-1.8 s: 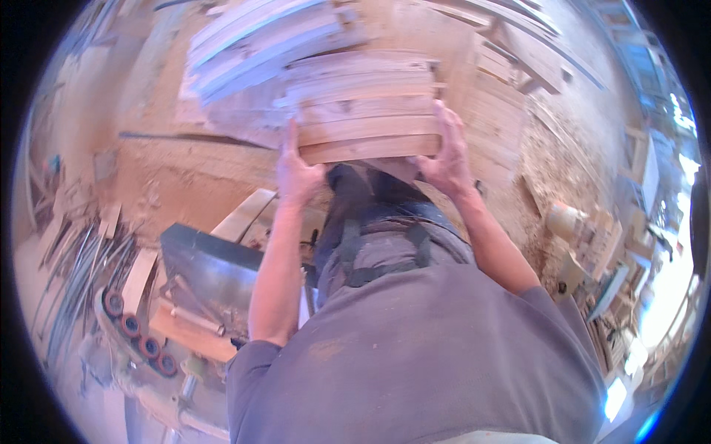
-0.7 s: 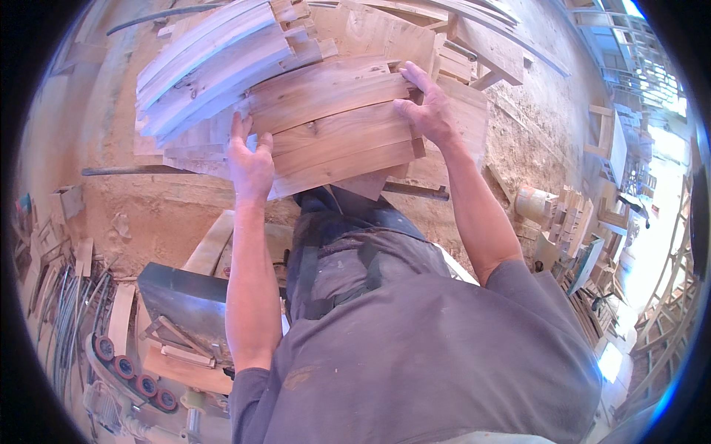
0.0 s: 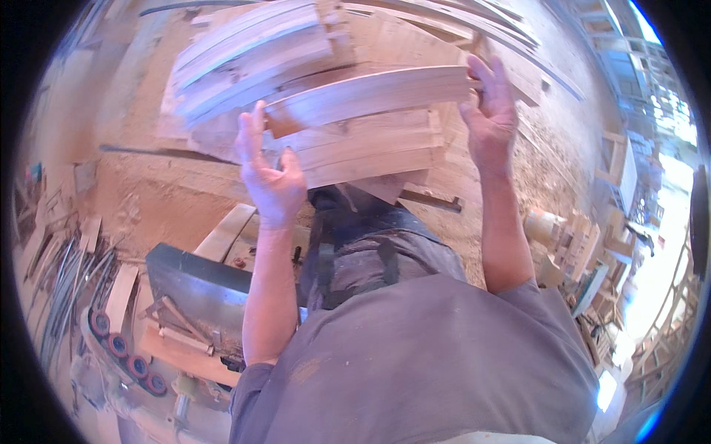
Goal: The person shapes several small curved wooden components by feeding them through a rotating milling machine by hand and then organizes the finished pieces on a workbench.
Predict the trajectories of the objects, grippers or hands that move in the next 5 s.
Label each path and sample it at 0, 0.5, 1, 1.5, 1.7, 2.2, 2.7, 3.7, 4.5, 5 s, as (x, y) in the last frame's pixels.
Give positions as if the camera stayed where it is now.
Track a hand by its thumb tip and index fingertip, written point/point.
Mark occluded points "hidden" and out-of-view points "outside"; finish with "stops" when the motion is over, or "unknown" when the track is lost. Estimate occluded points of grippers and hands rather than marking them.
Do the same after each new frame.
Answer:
curved wooden piece with tenons: (367, 94) (327, 159) (315, 251) (363, 320) (381, 339) (397, 355) (394, 367) (422, 371) (437, 370) (450, 365)
left hand: (286, 149)/(249, 106) (245, 218)/(227, 210) (270, 335)/(275, 327) (405, 366)/(385, 362) (408, 368)/(401, 363) (413, 360)/(410, 350) (397, 368)/(398, 372) (427, 367)/(437, 366) (445, 365)/(450, 367) (460, 359)/(465, 360)
right hand: (465, 107)/(491, 58) (383, 66)/(377, 67) (336, 128)/(326, 143) (333, 236)/(330, 245) (332, 297)/(337, 295) (370, 347)/(361, 341) (353, 363)/(348, 360) (412, 369)/(415, 369) (432, 366)/(434, 369) (451, 365)/(452, 368)

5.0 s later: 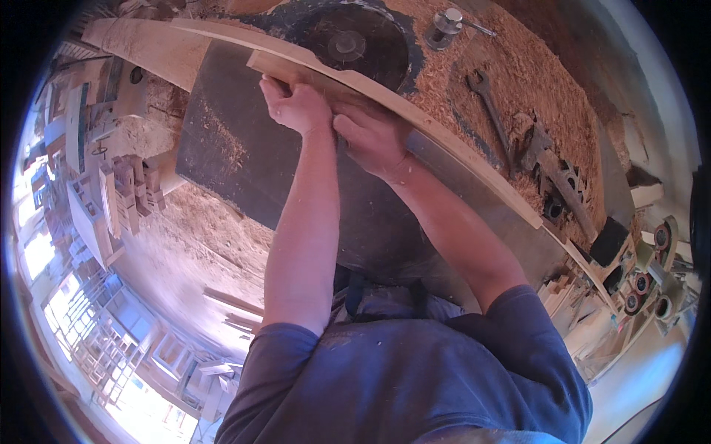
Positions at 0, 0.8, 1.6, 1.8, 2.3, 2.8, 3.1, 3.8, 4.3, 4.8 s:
curved wooden piece with tenons: (328, 89) (258, 48) (324, 206) (442, 254) (558, 315) (541, 297) (530, 303) (516, 292) (513, 295) hidden
bundle of milled wooden pieces: (561, 302) (561, 302) (561, 302) (561, 302) (561, 302) (533, 314) (527, 316) (510, 316) (506, 313) (495, 302)
left hand: (293, 80)/(277, 71) (241, 43)/(210, 43) (330, 194)/(285, 162) (437, 262)/(426, 227) (511, 330)/(513, 291) (525, 316)/(523, 287) (515, 304)/(520, 273) (498, 297)/(492, 269) (483, 298)/(464, 267) (485, 294)/(477, 264)
right hand: (340, 127)/(337, 120) (262, 80)/(253, 77) (334, 259)/(333, 244) (422, 298)/(452, 266) (530, 333)/(551, 325) (530, 319)/(531, 312) (515, 320)/(515, 309) (495, 318)/(504, 300) (493, 318)/(511, 293) (523, 338)/(545, 335)

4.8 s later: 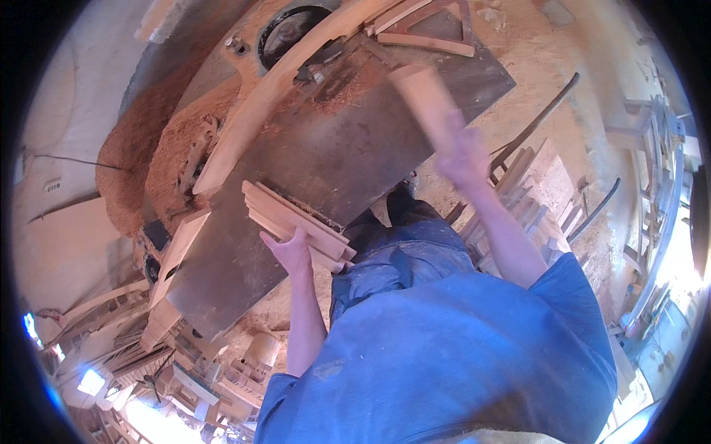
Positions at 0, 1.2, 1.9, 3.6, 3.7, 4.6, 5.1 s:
bundle of milled wooden pieces: (297, 225) (409, 122) (421, 111) (425, 84) stops
curved wooden piece with tenons: hidden hidden hidden hidden hidden (514, 280) (407, 250)
left hand: (298, 229)/(260, 234) (412, 151)/(362, 130) (412, 130)/(391, 120) (344, 235)/(347, 217) (344, 237)/(347, 220) (413, 255)/(417, 232) (388, 223)/(403, 210)
right hand: (447, 155)/(452, 113) (422, 162)/(443, 138) (423, 163)/(449, 132) (480, 320)/(495, 320) (489, 326)/(504, 327) (496, 326)/(489, 304) (432, 303)/(415, 288)

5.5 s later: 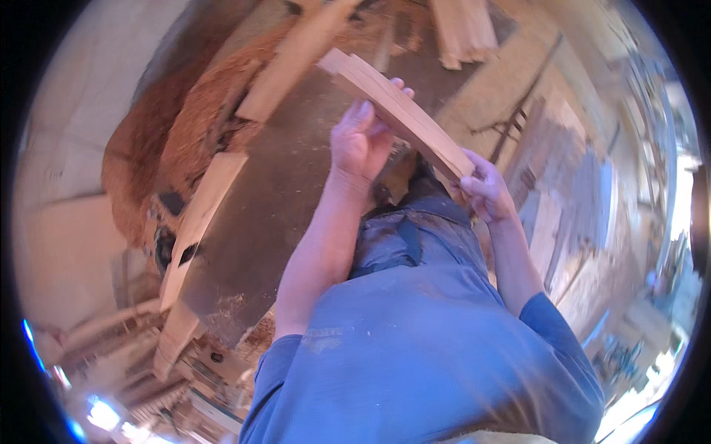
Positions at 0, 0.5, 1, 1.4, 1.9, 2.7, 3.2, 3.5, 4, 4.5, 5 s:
curved wooden piece with tenons: (402, 114) (349, 95) (289, 144) (240, 222) (219, 214) (209, 229) (203, 239) (200, 245) (196, 256) (190, 266) (184, 279)
left hand: (366, 97)/(387, 79) (348, 97)/(329, 79) (276, 151)/(259, 152) (238, 219)/(244, 220) (223, 205)/(228, 210) (214, 230)/(218, 232) (209, 242)/(211, 243) (204, 248)/(209, 248) (200, 261)/(204, 259) (193, 271)/(199, 269) (186, 283)/(190, 280)
right hand: (464, 182)/(452, 150) (426, 129)/(403, 115) (357, 108)/(348, 107) (289, 188)/(263, 194) (249, 181)/(241, 195) (234, 209)/(227, 222) (225, 224)/(220, 232) (220, 233)/(215, 240) (213, 251)/(208, 255) (205, 264)/(200, 270) (197, 277)/(195, 282)

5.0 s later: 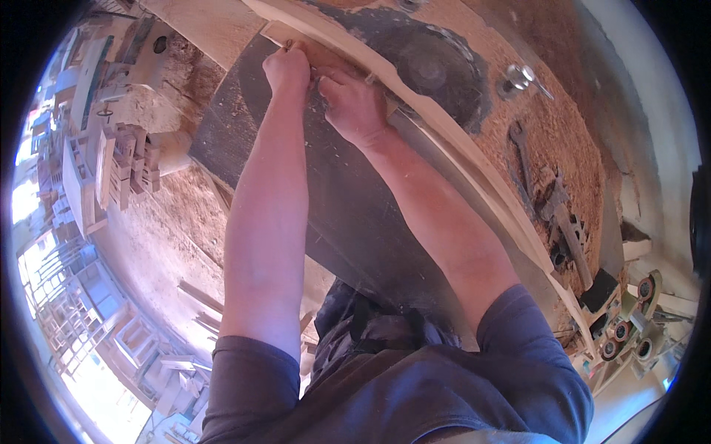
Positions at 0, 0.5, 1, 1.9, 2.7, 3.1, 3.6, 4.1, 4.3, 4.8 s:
curved wooden piece with tenons: (324, 58) (271, 65) (305, 232) (561, 321) (572, 325) (569, 324) (570, 349) hidden hidden hidden
left hand: (302, 43)/(305, 49) (298, 58)/(284, 61) (304, 218)/(307, 212) (429, 313)/(413, 282) (379, 315)/(365, 295) (383, 312)/(375, 294) (418, 325)/(411, 307) (355, 390)/(341, 384) (359, 413)/(348, 410) (424, 404)/(412, 418)
right hand: (332, 91)/(322, 90) (284, 103)/(275, 97) (369, 282)/(365, 277) (528, 331)/(555, 306) (538, 322)/(561, 319) (541, 324)/(558, 320) (531, 319)/(543, 302) (427, 360)/(407, 355) (407, 367)/(388, 366) (384, 381)/(368, 379)

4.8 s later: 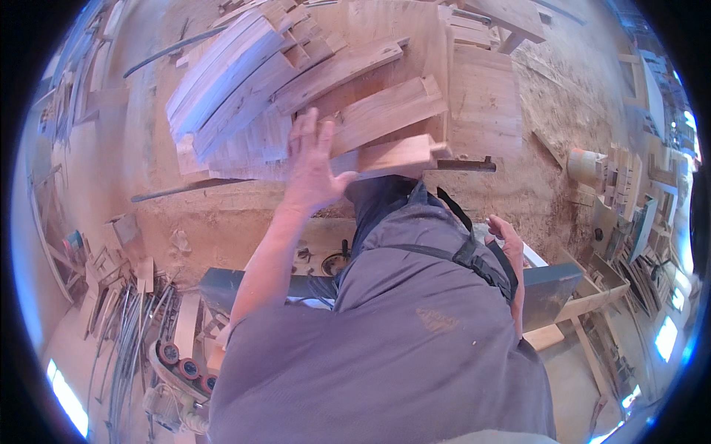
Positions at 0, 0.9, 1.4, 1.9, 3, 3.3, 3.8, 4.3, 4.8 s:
curved wooden piece with tenons: (389, 157) (370, 161) (381, 192) (451, 161) (482, 108) stops
curved wooden piece with long streak: hidden (364, 120) (364, 120) (364, 120) (377, 126) (410, 136) (418, 140) (429, 125) (423, 101)
curved wooden piece with dark knots: hidden (351, 107) (351, 107) (351, 107) (351, 107) (351, 107) (351, 107) (351, 107) (380, 116)
left hand: (349, 176)/(329, 124) (377, 172)/(377, 163) (343, 207)/(328, 174) (411, 192)/(427, 199) (351, 186)/(344, 164) (413, 218)/(414, 210) (407, 196)/(397, 170) (344, 151)/(325, 126) (376, 178)/(372, 163)
right hand: (486, 235)/(492, 213) (391, 183)/(395, 181) (439, 194)/(437, 195) (483, 165)/(447, 154) (415, 166)/(435, 145) (405, 174)/(436, 147) (422, 180)/(432, 147) (431, 162)/(443, 131) (378, 153)/(370, 134)

